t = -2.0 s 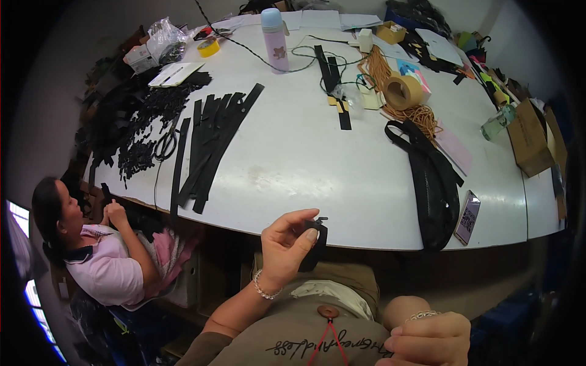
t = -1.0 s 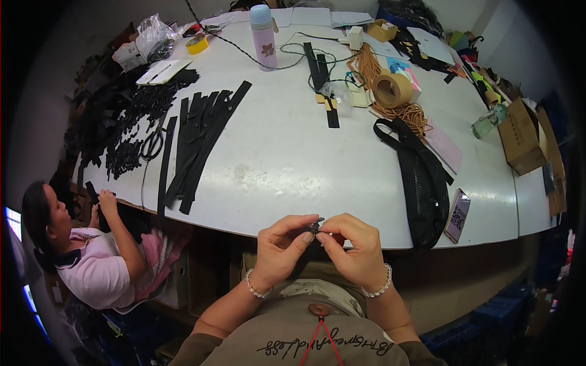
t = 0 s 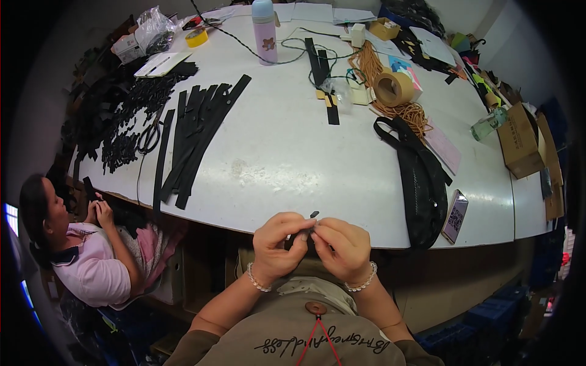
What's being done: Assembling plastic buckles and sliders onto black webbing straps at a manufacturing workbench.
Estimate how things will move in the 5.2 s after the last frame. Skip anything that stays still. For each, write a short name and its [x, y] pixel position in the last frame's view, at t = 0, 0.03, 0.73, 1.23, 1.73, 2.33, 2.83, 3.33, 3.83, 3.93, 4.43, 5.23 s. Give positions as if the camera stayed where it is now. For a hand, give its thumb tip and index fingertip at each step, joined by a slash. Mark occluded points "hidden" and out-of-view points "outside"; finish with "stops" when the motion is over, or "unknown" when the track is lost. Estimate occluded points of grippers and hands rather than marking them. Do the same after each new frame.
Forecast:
black zipper strap with slider: [308, 240] [307, 240] [311, 249] [308, 251] [309, 255] [312, 259] [320, 242] [318, 242] [318, 241] [318, 241] [315, 244] [306, 248]
left hand: [304, 233]/[312, 220] [303, 234]/[312, 221] [299, 218]/[308, 208] [309, 233]/[307, 226] [313, 238]/[310, 232] [319, 240]/[314, 235] [316, 236]/[313, 229] [314, 236]/[312, 230] [314, 236]/[312, 230] [314, 236]/[313, 230] [315, 234]/[312, 229] [307, 230]/[307, 224]
right hand: [319, 234]/[322, 229] [319, 234]/[322, 230] [329, 219]/[321, 225] [319, 231]/[315, 220] [320, 233]/[320, 226] [325, 226]/[324, 219] [334, 225]/[331, 216] [330, 230]/[329, 219] [328, 230]/[326, 219] [328, 229]/[327, 219] [325, 232]/[325, 223] [322, 238]/[323, 232]

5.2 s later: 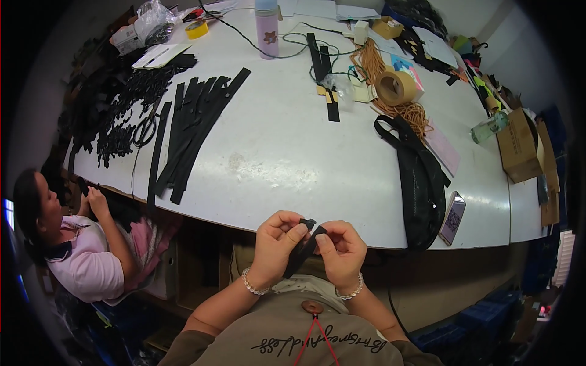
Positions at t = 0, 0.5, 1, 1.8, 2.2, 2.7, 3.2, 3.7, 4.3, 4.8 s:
black zipper strap with slider: [303, 247] [303, 252] [301, 254] [301, 255] [304, 253] [303, 255] [308, 251] [304, 253] [307, 261] [306, 256]
left hand: [304, 229]/[305, 222] [302, 228]/[311, 219] [302, 233]/[310, 226] [302, 235]/[308, 229] [304, 235]/[308, 228] [302, 237]/[307, 231] [305, 241]/[310, 235] [305, 247]/[305, 236] [305, 260]/[303, 257] [305, 249]/[306, 247]
right hand: [320, 237]/[321, 231] [319, 234]/[320, 240] [313, 239]/[318, 243] [315, 239]/[321, 243] [311, 245]/[318, 246] [316, 243]/[318, 246] [317, 238]/[318, 240] [317, 242]/[318, 239] [313, 262]/[314, 265] [315, 249]/[315, 253]

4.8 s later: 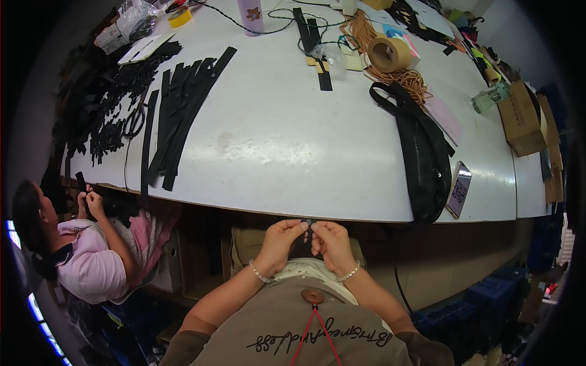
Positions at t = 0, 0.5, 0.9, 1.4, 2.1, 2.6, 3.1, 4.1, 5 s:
left hand: [305, 226]/[305, 225] [304, 227]/[306, 227] [301, 227]/[306, 228] [297, 239]/[296, 234] [301, 241]/[298, 237] [300, 230]/[299, 230] [300, 228]/[300, 228] [296, 233]/[298, 222] [295, 233]/[300, 225]
right hand: [316, 226]/[315, 231] [314, 225]/[315, 229] [315, 222]/[316, 227] [308, 240]/[310, 237] [311, 241]/[311, 237] [310, 229]/[309, 228] [309, 224]/[309, 225] [302, 235]/[303, 232] [306, 239]/[313, 238]

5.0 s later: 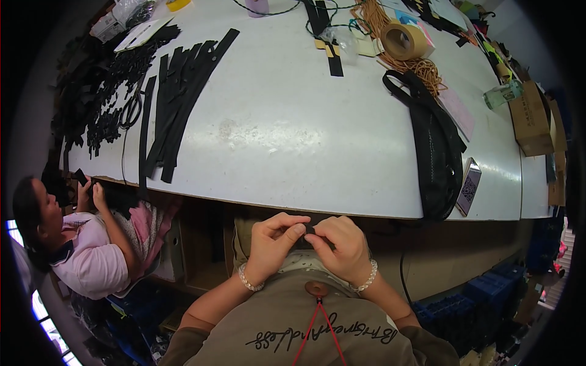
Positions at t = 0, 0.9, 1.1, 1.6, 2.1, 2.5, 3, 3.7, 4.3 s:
left hand: [303, 229]/[308, 221] [305, 241]/[301, 231] [303, 243]/[300, 235] [305, 242]/[299, 230] [307, 239]/[305, 232] [310, 235]/[310, 229] [311, 233]/[312, 227] [309, 237]/[311, 230] [309, 237]/[311, 233]
right hand: [315, 236]/[321, 236] [318, 237]/[318, 232] [319, 239]/[318, 233] [319, 240]/[320, 234] [316, 241]/[318, 228] [317, 237]/[321, 226] [323, 232]/[324, 223] [322, 240]/[322, 229] [321, 242]/[324, 232]

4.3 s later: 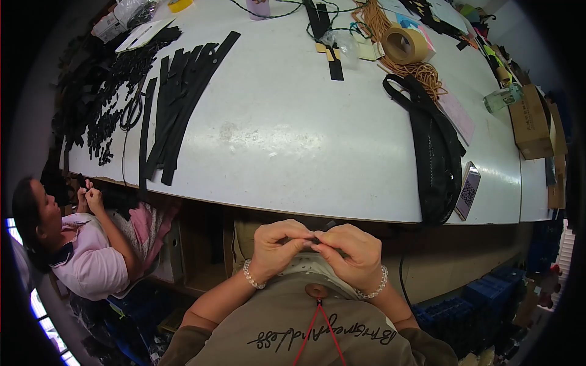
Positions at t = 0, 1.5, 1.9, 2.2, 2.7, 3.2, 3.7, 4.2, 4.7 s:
black zipper strap with slider: [314, 239] [312, 238] [314, 241] [315, 243] [309, 228] [322, 236] [319, 246] [320, 250] [311, 237]
left hand: [308, 241]/[311, 237] [309, 243]/[312, 230] [311, 246]/[314, 238] [313, 251]/[314, 241] [311, 238]/[307, 225] [315, 250]/[308, 243] [316, 257]/[311, 249] [313, 255]/[313, 252] [310, 226]/[310, 225]
right hand: [320, 246]/[324, 237] [322, 241]/[323, 237] [322, 247]/[322, 244] [324, 244]/[325, 241] outside [337, 252]/[337, 238] [333, 253]/[331, 247] [331, 252]/[332, 250] [320, 227]/[318, 228]

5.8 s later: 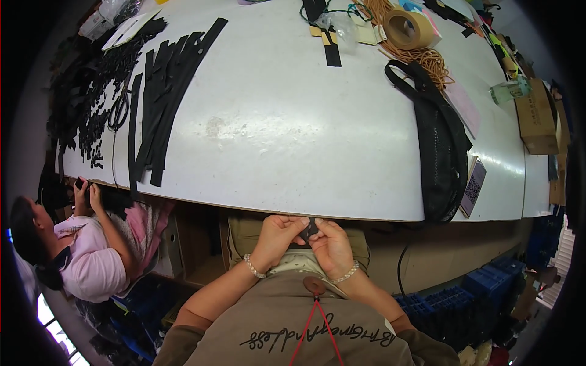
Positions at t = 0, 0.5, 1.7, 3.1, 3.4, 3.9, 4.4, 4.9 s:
left hand: [305, 221]/[309, 220] [305, 220]/[309, 220] [302, 240]/[301, 234] [308, 222]/[310, 222] [306, 222]/[310, 223] stops
right hand: [320, 219]/[322, 221] [319, 223]/[318, 223] [317, 237]/[317, 232] [320, 221]/[318, 223] stops

